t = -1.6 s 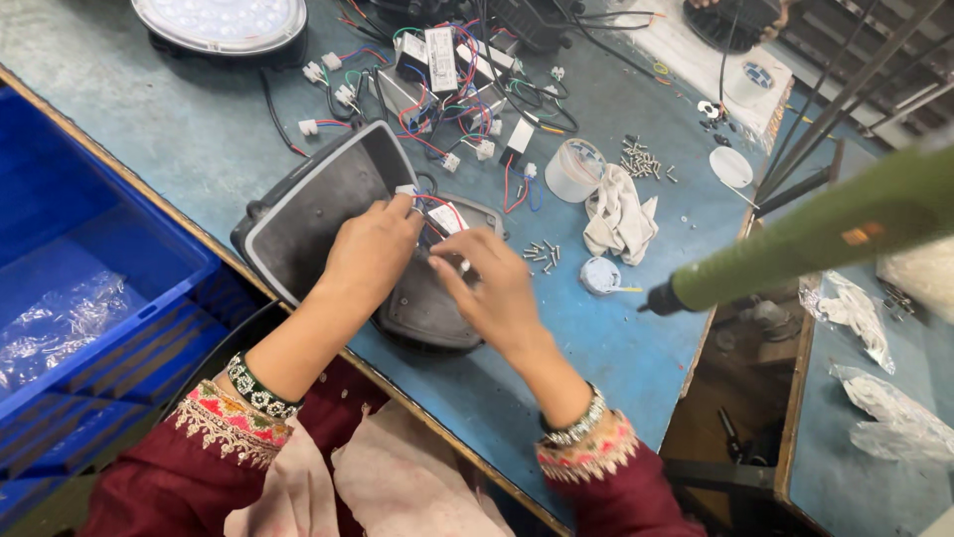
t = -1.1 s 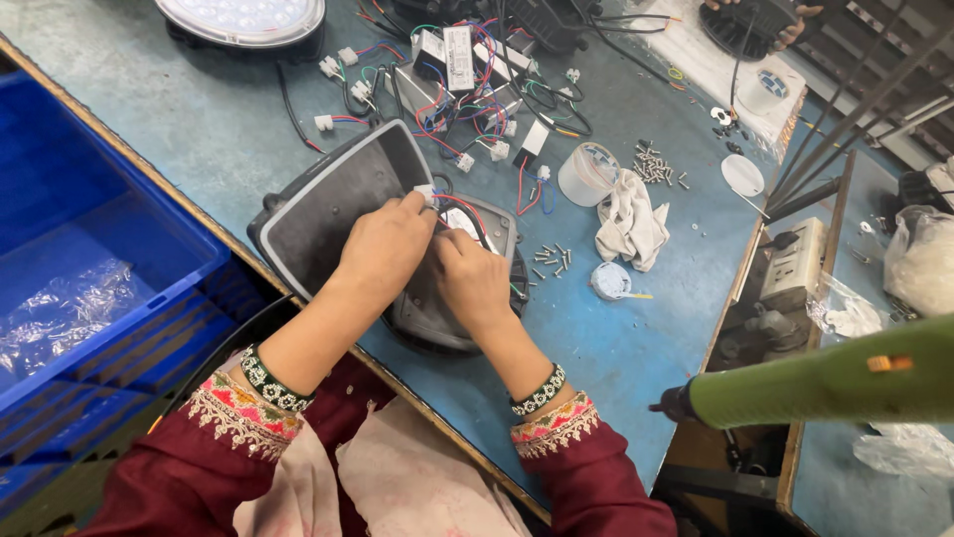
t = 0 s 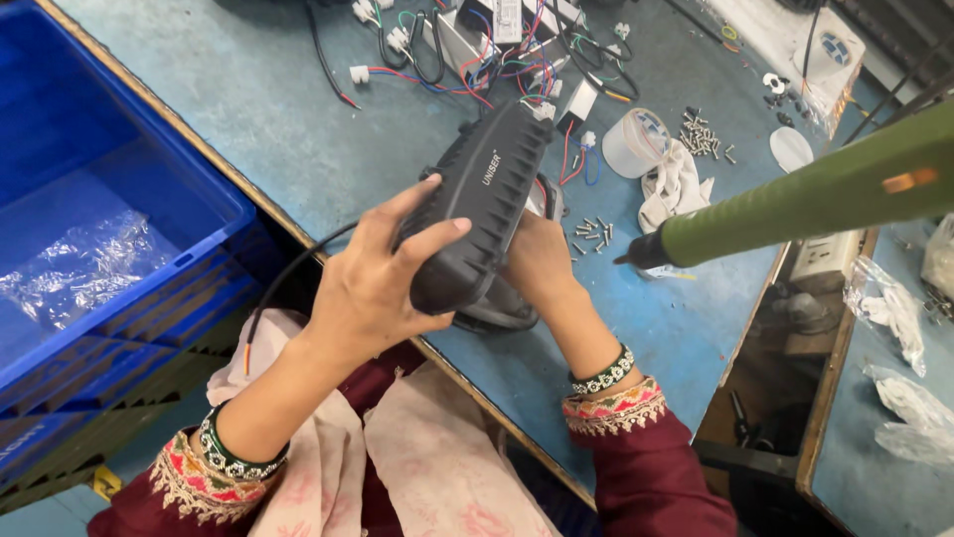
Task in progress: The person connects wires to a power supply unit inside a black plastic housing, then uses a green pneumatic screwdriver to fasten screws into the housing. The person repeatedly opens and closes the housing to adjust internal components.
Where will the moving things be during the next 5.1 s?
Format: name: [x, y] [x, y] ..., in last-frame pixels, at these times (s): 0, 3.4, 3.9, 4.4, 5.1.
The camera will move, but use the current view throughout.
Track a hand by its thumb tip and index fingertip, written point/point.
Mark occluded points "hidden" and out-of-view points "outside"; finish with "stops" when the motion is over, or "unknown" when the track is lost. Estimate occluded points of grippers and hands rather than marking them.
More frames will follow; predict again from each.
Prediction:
black finned plastic housing cover: [474, 201] [392, 222] [376, 224] [391, 214] [442, 201]
left hand: [446, 299]/[449, 215] [433, 302]/[416, 225] [413, 298]/[406, 226] [430, 301]/[407, 219] [455, 309]/[436, 217]

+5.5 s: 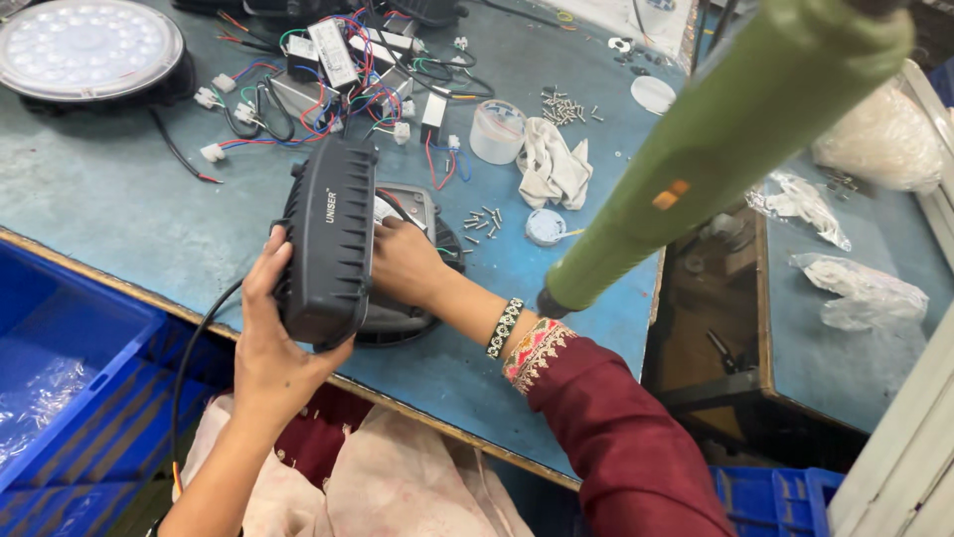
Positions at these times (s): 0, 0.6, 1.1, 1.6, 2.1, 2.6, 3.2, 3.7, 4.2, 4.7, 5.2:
black finned plastic housing cover: [331, 236] [334, 245] [331, 248] [333, 247] [334, 244] [305, 237] [308, 234] [303, 234] [303, 238] [310, 246] [299, 241]
green pneumatic screwdriver: [708, 157] [708, 157] [708, 157] [708, 157] [708, 157] [708, 157] [708, 157] [708, 157] [577, 183] [440, 169] [425, 162]
left hand: [353, 328]/[281, 245] [354, 342]/[287, 254] [352, 344]/[287, 256] [353, 345]/[288, 256] [354, 347]/[283, 257] [336, 337]/[256, 259] [337, 335]/[258, 257] [334, 337]/[251, 255] [332, 336]/[256, 250] [323, 346]/[255, 256] [324, 346]/[245, 253]
right hand: [367, 267]/[364, 259] [362, 274]/[357, 258] [351, 261]/[344, 244] [359, 256]/[353, 232] [360, 264]/[345, 238] [353, 255]/[346, 237] [346, 252]/[341, 240] [484, 263]/[502, 264] [650, 158]/[604, 137] [508, 183]/[402, 139] [475, 170]/[386, 135]

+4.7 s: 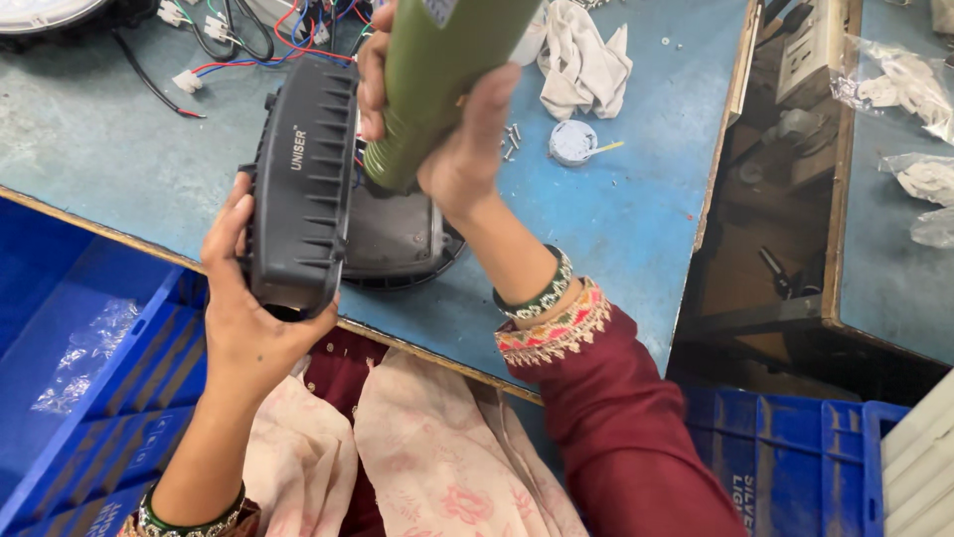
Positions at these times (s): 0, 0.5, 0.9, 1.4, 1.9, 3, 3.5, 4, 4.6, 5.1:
black finned plastic housing cover: [303, 182] [289, 177] [264, 174] stops
green pneumatic screwdriver: [440, 75] [421, 65] [394, 36] outside [912, 36] outside stops
left hand: [334, 290]/[239, 199] [335, 290]/[229, 195] [316, 287]/[205, 187] [311, 284]/[199, 184] [310, 288]/[202, 190] [306, 281]/[197, 184] [305, 278]/[199, 182] [308, 273]/[207, 179] [307, 272]/[205, 186] [310, 275]/[207, 187]
right hand: [521, 85]/[385, 36] [481, 71]/[370, 34] [427, 77]/[363, 33] [783, 69]/outside [930, 104]/[910, 10] [381, 270]/[349, 234] [382, 193]/[373, 168] [363, 176]/[366, 163] [337, 172]/[344, 160] [339, 190]/[335, 173]

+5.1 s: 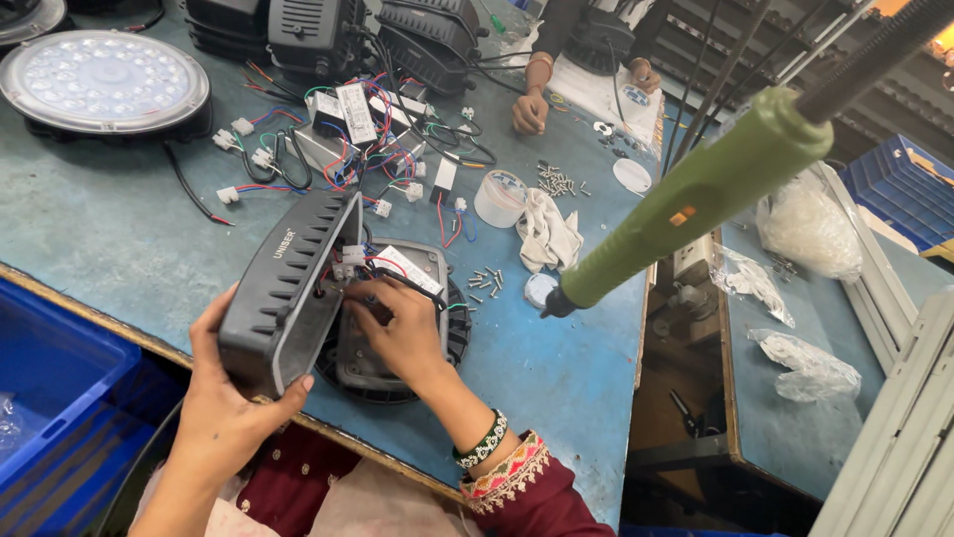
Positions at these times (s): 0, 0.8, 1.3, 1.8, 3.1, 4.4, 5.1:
black finned plastic housing cover: [291, 289] [323, 302] [320, 299] [310, 300] [316, 298] [312, 302] [329, 315]
left hand: [309, 381]/[236, 291] [335, 395]/[269, 295] [332, 393]/[267, 293] [327, 394]/[257, 292] [332, 394]/[263, 293] [327, 402]/[257, 297] [335, 418]/[274, 313]
right hand: [349, 306]/[350, 291] [370, 296]/[373, 280] [392, 326]/[391, 311] [413, 344]/[411, 330] [374, 341]/[373, 302] [368, 298]/[372, 279] [379, 313]/[382, 293]

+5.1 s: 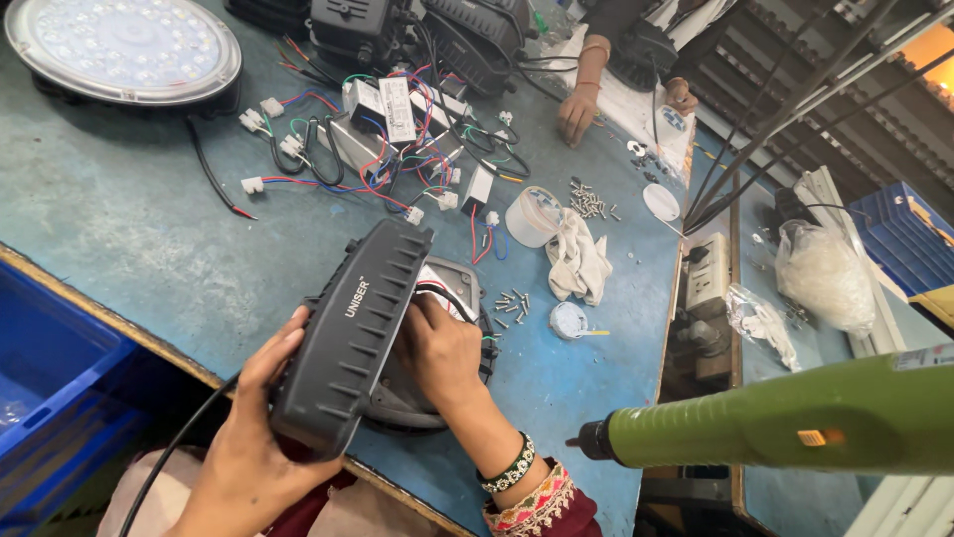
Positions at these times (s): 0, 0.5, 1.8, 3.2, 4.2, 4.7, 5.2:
black finned plastic housing cover: [352, 334] [362, 329] [382, 321] [347, 304] [333, 333] [325, 326] [319, 319]
left hand: [347, 446]/[295, 330] [353, 439]/[303, 328] [370, 429]/[337, 343] [343, 413]/[298, 327] [323, 416]/[313, 347] [308, 417]/[301, 349] [301, 413]/[290, 344]
right hand: [397, 325]/[403, 305] [409, 324]/[404, 299] [379, 317]/[378, 299] [350, 314]/[355, 302] [302, 278]/[294, 256] [308, 290]/[303, 271] [301, 290]/[293, 269]

